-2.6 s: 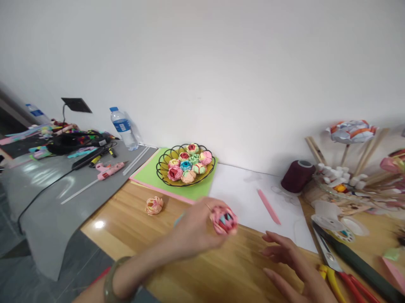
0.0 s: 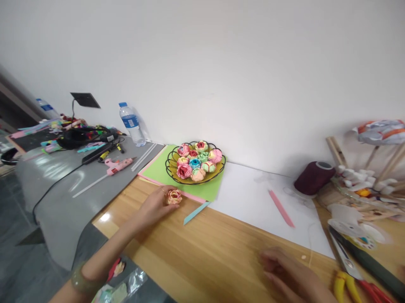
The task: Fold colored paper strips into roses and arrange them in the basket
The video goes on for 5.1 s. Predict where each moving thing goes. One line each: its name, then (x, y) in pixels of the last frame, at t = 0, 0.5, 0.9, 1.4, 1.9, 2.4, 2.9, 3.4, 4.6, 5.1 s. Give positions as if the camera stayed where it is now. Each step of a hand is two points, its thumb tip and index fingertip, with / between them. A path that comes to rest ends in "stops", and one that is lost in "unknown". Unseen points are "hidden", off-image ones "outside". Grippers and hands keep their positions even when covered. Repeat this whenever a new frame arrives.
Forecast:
pink paper rose with blue center: (184, 150) (184, 150) (183, 147) (172, 148) (176, 143) (178, 153) (180, 152) hidden (180, 156) (180, 156)
blue folded paper strip: (196, 213) (196, 213) (196, 213) (196, 213) (196, 213) (196, 213) (196, 213) (196, 213) (196, 213) (203, 209)
left hand: (178, 205)/(178, 190) (182, 156)/(178, 145) (185, 154)/(183, 142) (174, 155)/(172, 142) (179, 148)/(176, 139) (178, 159)/(181, 149) (178, 161)/(181, 149) (179, 154)/(190, 156) (179, 140)/(185, 138) (195, 224)/(197, 222)

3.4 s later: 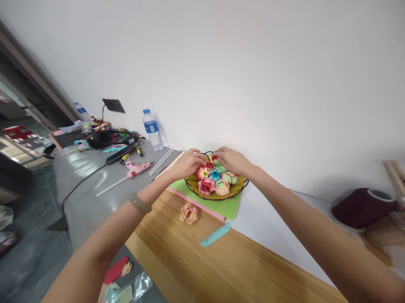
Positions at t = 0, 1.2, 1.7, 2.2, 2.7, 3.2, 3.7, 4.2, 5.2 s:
blue folded paper strip: (215, 235) (215, 235) (221, 227) (268, 266) (306, 261) outside outside outside (298, 235)
pink folded paper strip: (312, 234) (312, 234) (312, 234) (312, 234) (327, 246) outside outside outside (300, 241)
left hand: (197, 164)/(208, 167) (199, 150)/(205, 148) (212, 244)/(213, 241) (251, 273)/(252, 279) (338, 285)/(313, 255) outside outside outside (305, 252)/(299, 244)
right hand: (214, 161)/(212, 156) (220, 153)/(220, 148) unknown

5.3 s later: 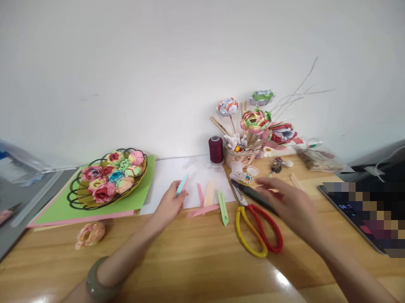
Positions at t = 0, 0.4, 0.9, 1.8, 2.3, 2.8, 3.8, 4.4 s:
pink folded paper strip: (186, 186) (177, 184) (177, 186) (177, 186) (172, 188) (180, 173) (177, 190) (165, 191)
peach folded paper strip: (296, 182) (300, 184) (299, 184) (165, 174) (146, 180) (158, 185) (165, 187) (153, 187)
left hand: (187, 191)/(185, 185) (176, 189)/(175, 178) (181, 183)/(183, 177) (173, 165)/(176, 172) (159, 170)/(163, 168) (168, 174)/(173, 171) (177, 180)/(183, 179) (164, 178)/(165, 178)
right hand: (265, 187)/(261, 183) (299, 190)/(303, 196) (302, 188)/(301, 188) (193, 188)/(191, 189) (182, 180)/(174, 183) (186, 178)/(183, 173) (183, 196)/(177, 193) (210, 177)/(209, 179)

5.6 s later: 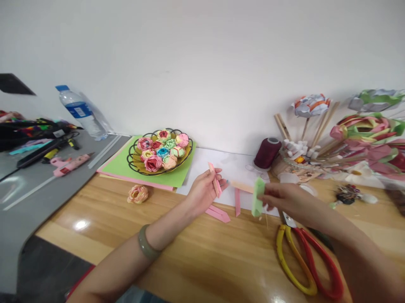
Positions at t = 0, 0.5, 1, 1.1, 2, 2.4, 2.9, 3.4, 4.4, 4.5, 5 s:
green folded paper strip: (258, 197) (225, 185) (224, 186) (224, 187) hidden hidden hidden hidden hidden hidden hidden
peach folded paper strip: (214, 178) (220, 180) (221, 178) (221, 177) (219, 175) (223, 179) (223, 181) (228, 186) (206, 164) (205, 163) (213, 166)
left hand: (215, 170)/(219, 170) (224, 174)/(232, 171) (230, 176)/(237, 174) (230, 177)/(237, 177) (229, 178)/(229, 175) (230, 181)/(228, 179) (223, 172)/(228, 173) (231, 178)/(236, 183) (211, 167)/(214, 166) (210, 166)/(213, 166) (216, 172)/(218, 175)
right hand: (257, 197)/(261, 206) (227, 184)/(224, 186) (226, 182)/(228, 188) (226, 182)/(228, 188) (227, 181)/(230, 194) (229, 184)/(229, 195) (227, 205)/(230, 162) (225, 204)/(220, 165) (222, 213)/(218, 217) (223, 213)/(220, 217) outside/(221, 278)

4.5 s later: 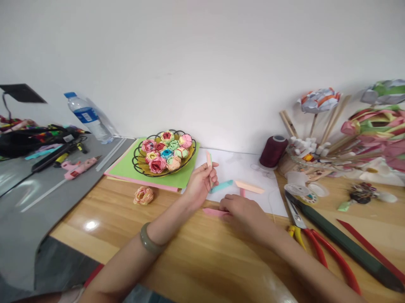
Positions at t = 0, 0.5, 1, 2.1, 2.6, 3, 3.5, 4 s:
peach paper rose: (144, 196) (144, 196) (144, 196) (153, 199) (169, 166) (154, 135) (198, 130) (172, 148)
peach folded paper strip: (209, 163) (217, 166) hidden (230, 177) stops
left hand: (215, 167)/(218, 166) (221, 172)/(223, 175) unknown
right hand: (229, 214)/(226, 218) outside/(229, 283) (146, 210)/(144, 194) (156, 210)/(147, 189) (175, 173)/(170, 156) (160, 140)/(162, 128) (199, 133)/(205, 126) (179, 153)/(179, 142)

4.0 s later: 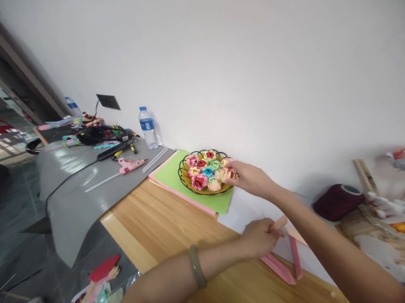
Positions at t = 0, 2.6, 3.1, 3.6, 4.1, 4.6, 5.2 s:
peach paper rose: (229, 175) (309, 237) stops
wire basket of paper roses: (208, 173) (271, 202) (271, 200) (271, 206) stops
blue folded paper strip: (275, 232) (275, 232) (256, 257) outside stops
pink folded paper strip: (296, 258) (272, 261) (277, 283) outside outside stops
peach folded paper strip: (279, 224) (260, 213) (255, 199) (238, 227) (260, 262) (300, 276) (294, 275)
small clear plastic case: (377, 254) (377, 254) (377, 254) (377, 254) (377, 254) (378, 257) outside
left hand: (278, 231)/(283, 238) (253, 217)/(252, 211) (253, 207)/(248, 200) (237, 235)/(240, 228) (268, 270)/(252, 264) (296, 276)/(288, 278) (288, 271)/(285, 278)
right hand: (226, 179)/(225, 167) (289, 267)/(280, 261) (257, 266)/(254, 255) outside outside (394, 275)/(403, 269) outside

